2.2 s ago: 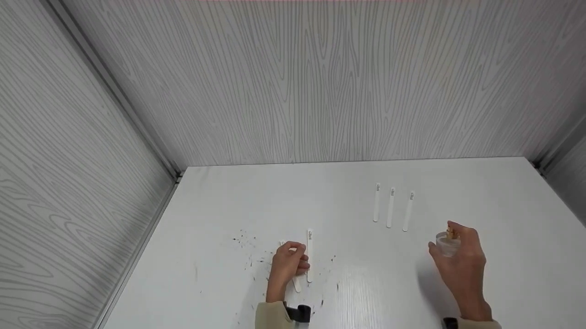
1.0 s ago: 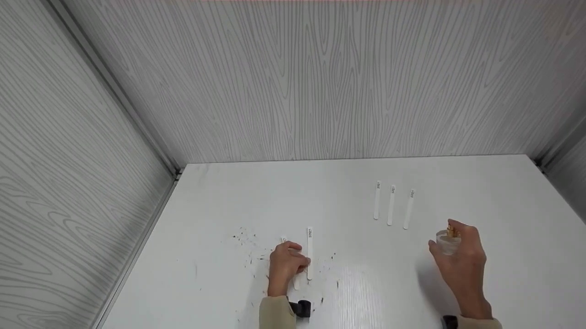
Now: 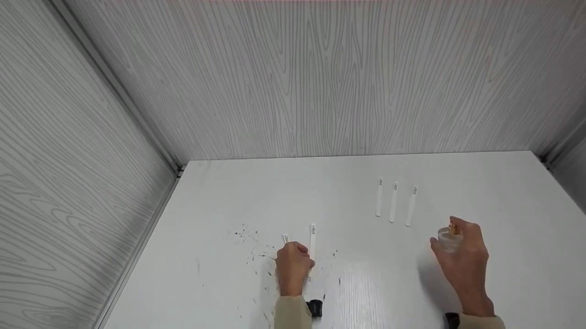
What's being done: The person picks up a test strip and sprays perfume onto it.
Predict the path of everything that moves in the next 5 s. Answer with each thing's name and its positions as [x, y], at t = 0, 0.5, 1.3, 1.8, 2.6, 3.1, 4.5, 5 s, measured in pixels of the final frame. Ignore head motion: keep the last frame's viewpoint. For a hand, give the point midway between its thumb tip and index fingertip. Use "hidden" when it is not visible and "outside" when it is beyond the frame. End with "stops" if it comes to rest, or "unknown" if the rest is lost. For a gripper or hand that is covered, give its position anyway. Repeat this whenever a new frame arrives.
small glass perfume bottle with gold nozzle: [450, 239] [450, 239] [450, 239] [449, 239] [448, 239] [446, 239] [438, 242] [437, 240]
white paper test strip: [312, 249] [315, 251] [334, 236] [341, 234] [356, 234] [364, 235] [385, 237] [386, 237]
left hand: [305, 252] [306, 251] [327, 240] [335, 239] [347, 238] [355, 241] [378, 244] [378, 244]
right hand: [440, 225] [439, 225] [440, 225] [439, 226] [438, 225] [436, 226] [427, 229] [427, 229]

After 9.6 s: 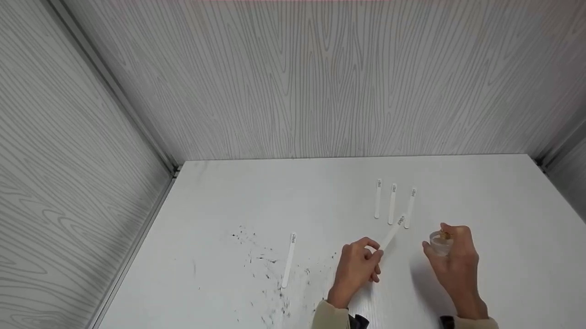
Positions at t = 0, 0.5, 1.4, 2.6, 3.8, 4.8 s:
white paper test strip: [387, 239] [388, 242] [376, 232] [363, 204] stops
left hand: [379, 246] [379, 248] [369, 238] [357, 215] [355, 208] [360, 203]

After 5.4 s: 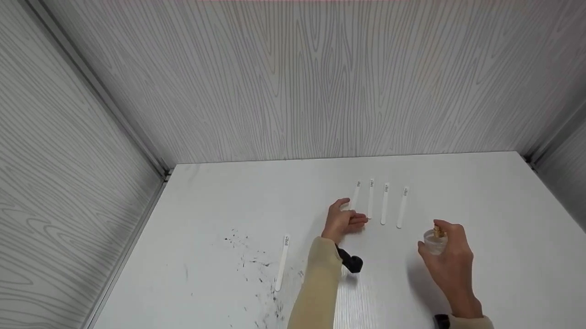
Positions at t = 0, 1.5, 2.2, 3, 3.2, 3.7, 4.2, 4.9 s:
left hand: [348, 201] [333, 208] [317, 215] [294, 228] [287, 230] [274, 237] [266, 245] [269, 254]

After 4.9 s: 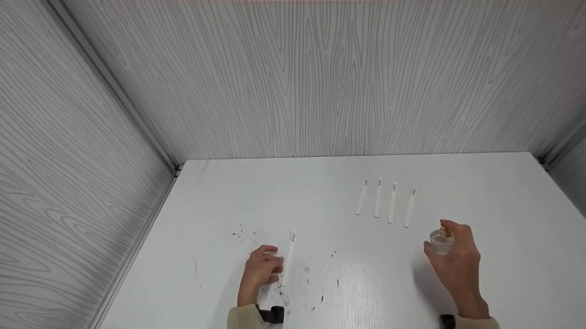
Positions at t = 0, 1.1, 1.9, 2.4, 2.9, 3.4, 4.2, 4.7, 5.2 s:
white paper test strip: [288, 259] [290, 258] [290, 258] [293, 259] [302, 253] [318, 237] [342, 245] [358, 240] [362, 240]
left hand: [276, 250] [281, 259] [282, 258] [281, 258] [293, 252] [313, 240] [337, 242] [348, 241] [352, 240]

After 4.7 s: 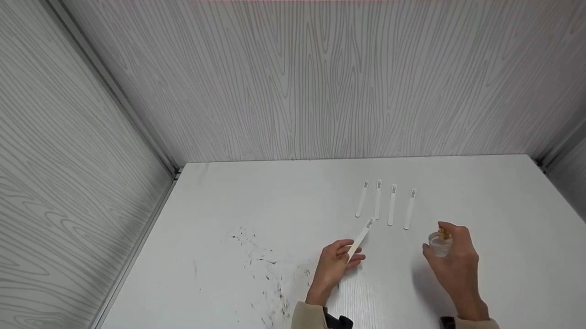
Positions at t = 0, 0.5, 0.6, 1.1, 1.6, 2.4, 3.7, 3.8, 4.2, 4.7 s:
white paper test strip: [358, 242] [362, 243] [366, 242] [372, 240] [375, 237] [377, 237] stops
left hand: [348, 243] [352, 242] [353, 243] [359, 243] [365, 248] [367, 249] stops

